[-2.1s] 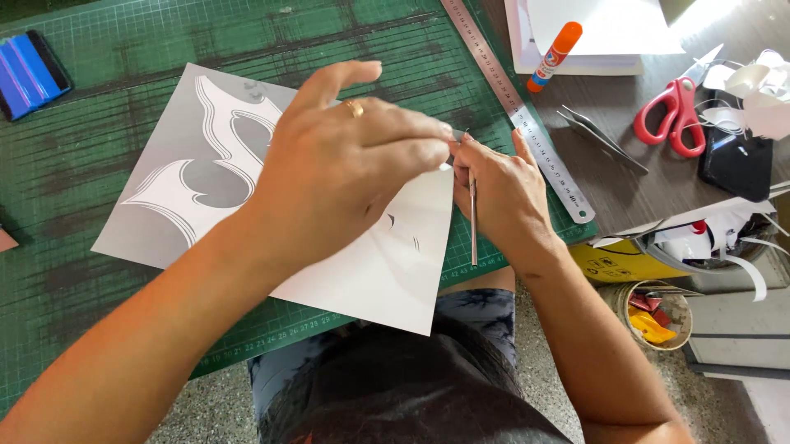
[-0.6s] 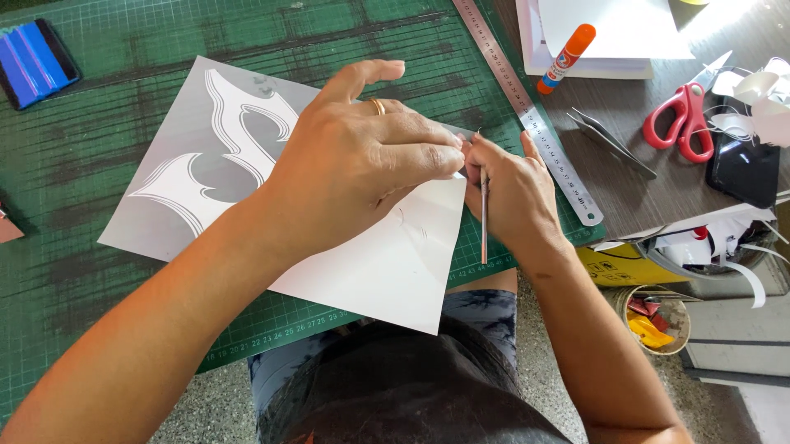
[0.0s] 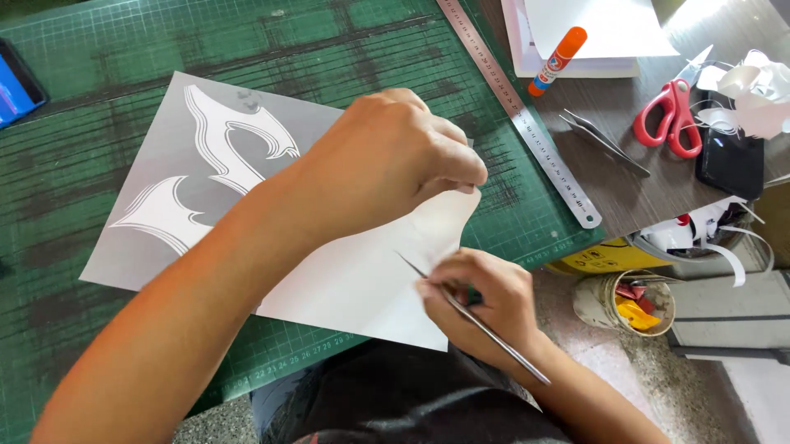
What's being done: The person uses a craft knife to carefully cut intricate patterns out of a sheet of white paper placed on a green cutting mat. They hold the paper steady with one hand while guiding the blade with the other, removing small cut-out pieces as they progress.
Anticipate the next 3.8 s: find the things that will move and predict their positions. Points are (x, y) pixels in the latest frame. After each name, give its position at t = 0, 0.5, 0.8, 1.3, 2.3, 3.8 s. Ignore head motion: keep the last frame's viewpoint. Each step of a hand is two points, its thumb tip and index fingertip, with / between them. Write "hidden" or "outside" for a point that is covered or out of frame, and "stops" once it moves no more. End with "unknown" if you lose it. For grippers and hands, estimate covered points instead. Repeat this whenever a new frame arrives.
thin metal craft knife / pick tool: (475, 321) (442, 291) (433, 293) (425, 295) (423, 292) (429, 295)
left hand: (434, 170)/(436, 191) (467, 162)/(470, 182) (458, 165)/(449, 187) (453, 168)/(447, 184) (449, 169)/(450, 189) (459, 171)/(460, 194)
right hand: (425, 281)/(440, 274) (406, 265)/(421, 261) (401, 262)/(413, 262) (395, 265)/(402, 265) (396, 262)/(402, 259) (401, 265)/(410, 269)

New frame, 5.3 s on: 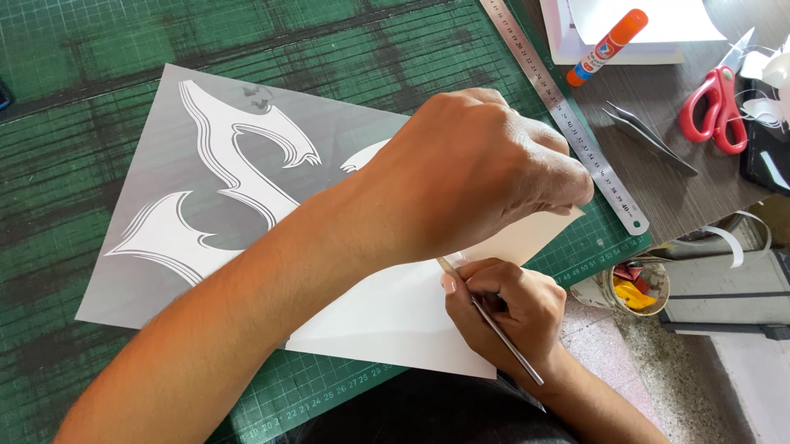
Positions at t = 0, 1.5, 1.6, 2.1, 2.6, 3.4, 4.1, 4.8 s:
translucent sheet with white cut-out pattern: (284, 207) (311, 233) (321, 231) (315, 226) (324, 222) (331, 206) (322, 196) (322, 194)
thin metal craft knife / pick tool: (486, 316) (462, 160) (462, 154) (428, 136) (482, 185) (487, 136) (464, 176) (476, 203)
left hand: (500, 173)/(515, 200) (357, 299)/(342, 297) (334, 229)/(332, 205) (355, 211)/(350, 187) (345, 221)/(345, 214) (351, 213)/(353, 213) stops
right hand: (452, 275)/(472, 292) (423, 181)/(426, 155) (422, 147)/(425, 148) (393, 169)/(401, 131) (449, 179)/(437, 172) (423, 170)/(420, 169) (408, 207)/(400, 206) (431, 216)/(419, 222)

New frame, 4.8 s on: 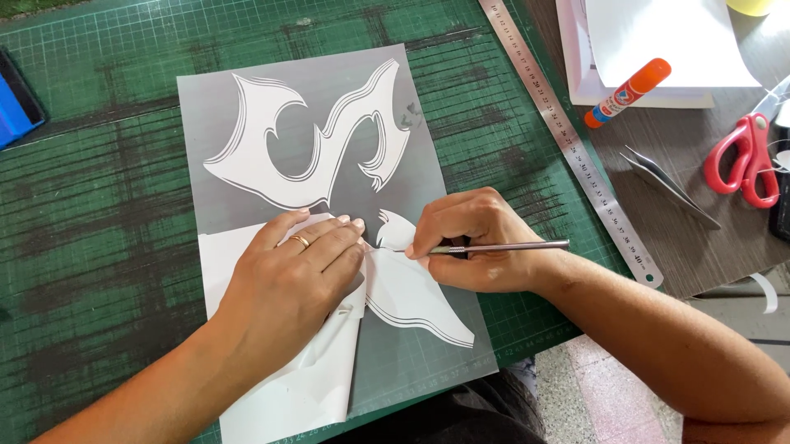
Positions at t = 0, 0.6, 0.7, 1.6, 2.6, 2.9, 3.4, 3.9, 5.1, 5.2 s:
thin metal craft knife / pick tool: (479, 248) (484, 251) (485, 258) (494, 242) (489, 258) (486, 258) (495, 294) (505, 255) (522, 269) (529, 279)
left hand: (350, 251)/(354, 251) (345, 259)/(367, 242) (345, 259)/(368, 242) (353, 261)/(373, 246) (353, 262)/(373, 250) (353, 263)/(375, 249) (348, 260)/(372, 249) (358, 260)/(376, 252) stops
right hand: (432, 256)/(419, 263) (431, 258)/(424, 266) (430, 262)/(425, 269) (434, 249)/(425, 255) (423, 254)/(418, 258) (426, 256)/(419, 262) (435, 278)/(426, 285) (442, 255)/(436, 261) (448, 277)/(447, 284) (453, 258)/(453, 270)

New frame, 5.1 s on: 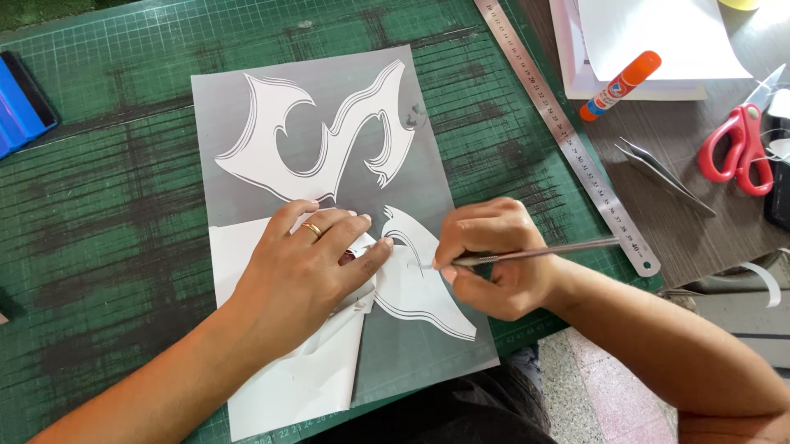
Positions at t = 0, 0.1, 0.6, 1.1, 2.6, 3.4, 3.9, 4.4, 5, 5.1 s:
thin metal craft knife / pick tool: (518, 254) (525, 264) (464, 224) (460, 227) (463, 225) (456, 223) (457, 224) stops
left hand: (358, 251)/(380, 245) (358, 253)/(381, 245) (346, 265)/(403, 252) (335, 273)/(398, 302) (372, 251)/(374, 261) (372, 257)/(375, 265) (337, 270)/(335, 279) (295, 289)/(304, 291) (222, 316)/(231, 309) (202, 322)/(212, 315)
right hand: (448, 263)/(446, 271) (452, 245)/(452, 257) (419, 220)/(418, 190) (415, 222)/(419, 192) (420, 220)/(424, 197) (418, 216)/(424, 200) stops

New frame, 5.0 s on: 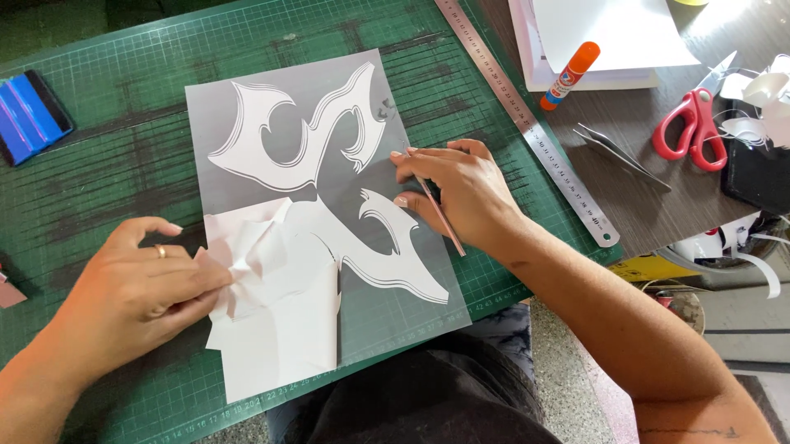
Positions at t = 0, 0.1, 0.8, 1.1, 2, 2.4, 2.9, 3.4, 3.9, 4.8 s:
thin metal craft knife / pick tool: (436, 206) (436, 206) (436, 204) (436, 206) (337, 181) (336, 183) (336, 181) (336, 182) (336, 182) (349, 187)
left hand: (219, 288)/(227, 282) (201, 295)/(210, 288) (102, 370)/(114, 369) (41, 402)/(57, 390) (201, 233)/(226, 228) (177, 271)/(189, 286) (168, 331)/(187, 317) (306, 336)/(318, 319) (267, 333)/(278, 319) (307, 306)/(334, 282)
right hand: (399, 196)/(406, 184) (398, 197)/(406, 183) (398, 198)/(406, 179) (397, 198)/(407, 183) (305, 186)/(290, 140) (306, 184)/(293, 140) (305, 183)/(292, 139) (302, 187)/(293, 148) (304, 186)/(292, 143) (311, 166)/(297, 140)

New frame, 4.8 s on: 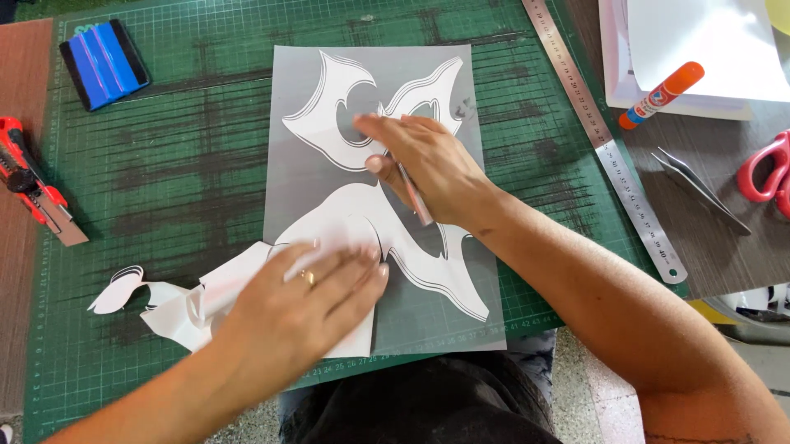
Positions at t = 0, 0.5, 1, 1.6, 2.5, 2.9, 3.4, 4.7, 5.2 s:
thin metal craft knife / pick tool: (407, 183) (440, 151) (435, 159) (438, 165) (444, 195) (442, 197) (441, 206) (452, 233) (451, 218)
left hand: (352, 298)/(382, 278) (360, 280)/(357, 270) (357, 310)/(373, 285) (354, 301)/(357, 294) (363, 291)/(350, 286) (361, 291)/(350, 284) (358, 300)/(358, 289) (357, 311)/(378, 298) (358, 313)/(376, 300)
right hand: (374, 156)/(361, 127) (402, 181)/(385, 190) (401, 192)/(388, 203) (398, 195)/(388, 206) (398, 211)/(389, 222) (397, 210)/(387, 221) (394, 223)/(382, 234) (410, 253)/(402, 261) (405, 241)/(399, 252)

